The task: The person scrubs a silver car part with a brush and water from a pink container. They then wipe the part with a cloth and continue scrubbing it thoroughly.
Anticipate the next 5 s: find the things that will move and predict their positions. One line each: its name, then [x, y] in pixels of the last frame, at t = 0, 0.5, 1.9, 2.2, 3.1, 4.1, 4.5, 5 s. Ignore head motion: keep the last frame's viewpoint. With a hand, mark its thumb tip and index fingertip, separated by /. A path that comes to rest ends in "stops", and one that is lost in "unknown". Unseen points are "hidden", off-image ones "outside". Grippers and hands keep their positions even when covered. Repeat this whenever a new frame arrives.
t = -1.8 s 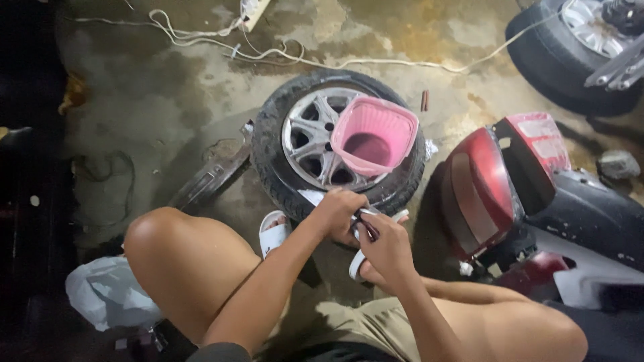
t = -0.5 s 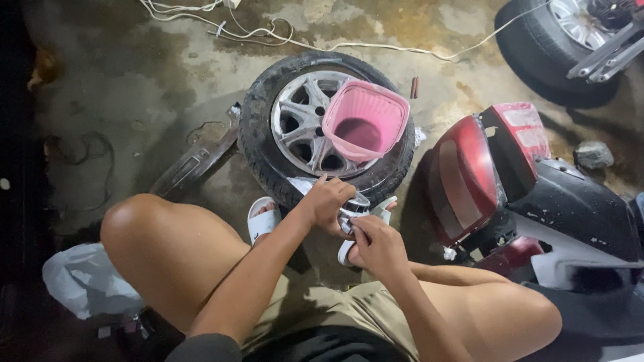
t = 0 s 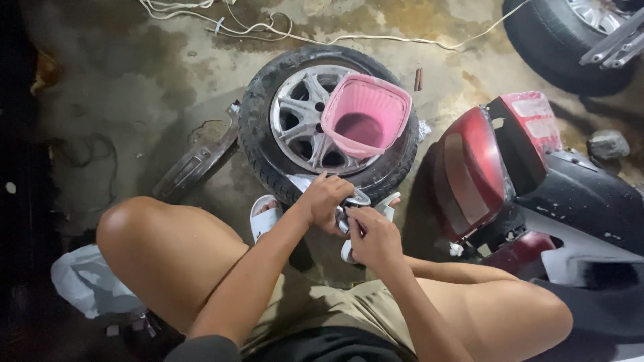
folded dark red sandpaper: [358, 226] [375, 229] [375, 221] [369, 218] [366, 210] [369, 226] [371, 221] [370, 216]
right hand: [348, 220]/[343, 214] [369, 220]/[363, 213] [367, 214]/[365, 209] [361, 213]/[360, 209] [361, 210]/[364, 209] [367, 225]/[370, 227] [364, 223]/[368, 219] [366, 214]/[360, 204]

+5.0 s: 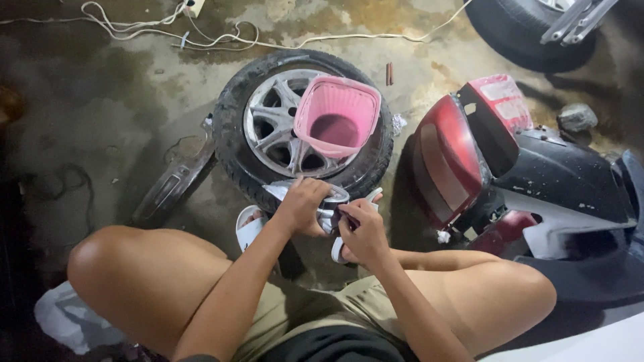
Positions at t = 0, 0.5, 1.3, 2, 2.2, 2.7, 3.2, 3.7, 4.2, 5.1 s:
folded dark red sandpaper: [349, 218] [345, 226] [347, 221] [349, 216] [351, 216] [357, 215] [358, 214] [360, 206] [356, 211] [357, 213]
right hand: [345, 217]/[338, 208] [342, 226]/[334, 213] [345, 228]/[340, 216] [352, 220]/[344, 207] [352, 219]/[343, 206] [355, 219]/[347, 208] [350, 216]/[347, 207] [353, 208]/[352, 201] [347, 210]/[348, 208] [350, 210]/[351, 211]

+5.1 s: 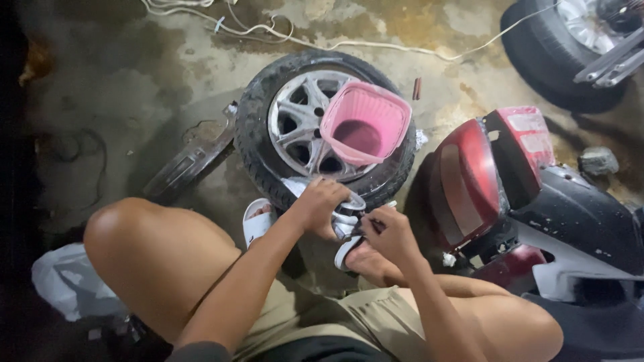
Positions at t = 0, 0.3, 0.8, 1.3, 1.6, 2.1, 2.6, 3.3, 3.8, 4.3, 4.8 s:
folded dark red sandpaper: [373, 223] [375, 225] [373, 223] [374, 221] [380, 224] [371, 217] [375, 221] [376, 214] [377, 223] [373, 213] [396, 218]
left hand: [340, 239]/[347, 199] [336, 235]/[347, 198] [339, 239]/[347, 200] [338, 240]/[349, 200] [337, 237]/[349, 198] [340, 239]/[350, 197] [350, 240]/[366, 203] [348, 243]/[361, 207] [351, 243]/[362, 206] stops
right hand: [366, 219]/[367, 220] [366, 218]/[367, 222] [364, 219]/[365, 220] [365, 214]/[366, 216] [369, 220]/[370, 222] [375, 217]/[374, 220] [376, 222]/[376, 221] [367, 213]/[367, 207] [369, 223]/[371, 221] [371, 217]/[370, 212] [398, 205]/[392, 204]

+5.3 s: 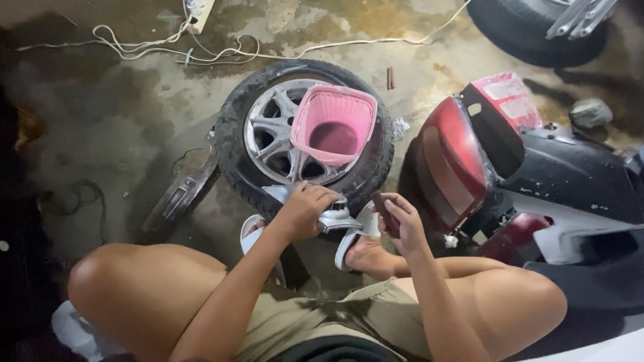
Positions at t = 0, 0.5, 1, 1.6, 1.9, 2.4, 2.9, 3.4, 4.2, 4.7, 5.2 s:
silver plastic vehicle part: [328, 212] [313, 186] [299, 179] [296, 165] [296, 168] [298, 170] [303, 176] [305, 179] [294, 169] [280, 160] [268, 163]
folded dark red sandpaper: [383, 213] [382, 210] [379, 156] [374, 69] [354, 69] hidden hidden hidden hidden hidden hidden
pink plastic bucket: [334, 125] [334, 125] [333, 119] [323, 55] [301, 64] [290, 87] [286, 91] [275, 95] [336, 90] [361, 136] [358, 143]
left hand: [320, 225]/[338, 197] [293, 196]/[308, 167] [279, 193]/[286, 159] [286, 184]/[276, 154] [281, 186]/[277, 156] [284, 180]/[274, 148] [290, 179]/[278, 155] [290, 184]/[277, 157] [282, 183]/[279, 157] [269, 170]/[270, 176] [264, 176]/[255, 176]
right hand: [386, 202]/[381, 199] [378, 202]/[375, 193] [357, 140]/[361, 152] [370, 82]/[374, 85] [351, 83]/[347, 73] [346, 96]/[351, 97] [343, 98]/[357, 103] [334, 96]/[332, 73] [381, 95]/[384, 104] [383, 143]/[391, 149] [390, 116]/[401, 114]

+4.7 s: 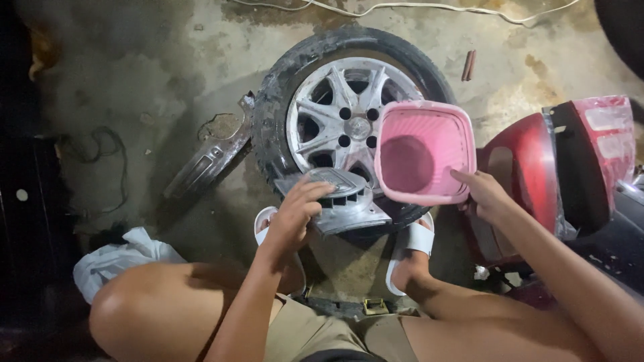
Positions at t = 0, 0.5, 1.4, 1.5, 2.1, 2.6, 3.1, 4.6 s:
silver plastic vehicle part: [337, 199] [319, 189] [319, 190] [321, 190] [303, 186] [298, 202] [313, 208] [307, 209]
folded dark red sandpaper: hidden hidden [384, 161] [392, 142] [403, 142] [399, 148] [410, 156] [412, 165]
left hand: [322, 209]/[322, 217] [312, 205]/[302, 204] [311, 202]/[304, 203] [309, 202]/[304, 203] [276, 195]/[288, 172] [284, 210]/[292, 191] [305, 224]/[316, 208] [292, 219]/[310, 211]
right hand: [450, 170]/[457, 177] [475, 149]/[487, 146] [386, 161]/[386, 163] [391, 146]/[394, 151] [400, 147]/[395, 138] [393, 143]/[414, 164] [412, 168]/[405, 152] [412, 171]/[408, 157]

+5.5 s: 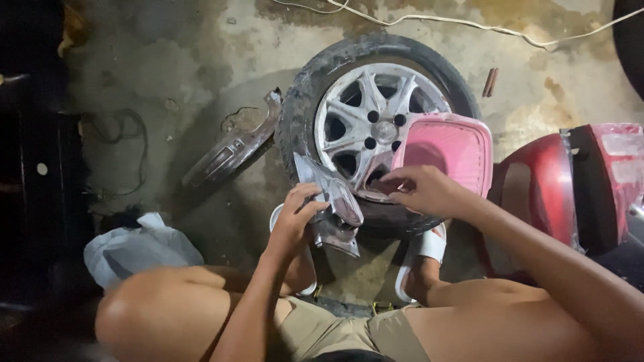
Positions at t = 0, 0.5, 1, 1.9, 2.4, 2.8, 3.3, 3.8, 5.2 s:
silver plastic vehicle part: [332, 204] [329, 204] [322, 209] [320, 205] [318, 205] [320, 206] [318, 201] [318, 198] [321, 196]
folded dark red sandpaper: [386, 186] [356, 181] [351, 200] [341, 215] [338, 200] [338, 203] [339, 198] [335, 196] [329, 193]
left hand: [317, 208]/[327, 204] [310, 213]/[310, 178] [309, 195]/[282, 186] [308, 191]/[286, 182] [307, 191]/[287, 182] [309, 192]/[291, 183] [308, 192]/[292, 184] [306, 191]/[292, 184] [314, 195]/[295, 184]
right hand: [390, 202]/[383, 180] [353, 191]/[351, 177] [353, 206]/[348, 198] [350, 233]/[340, 224] [350, 235]/[340, 227] [335, 235]/[336, 211] [332, 241]/[334, 210] [322, 245]/[326, 205] [319, 242]/[326, 197]

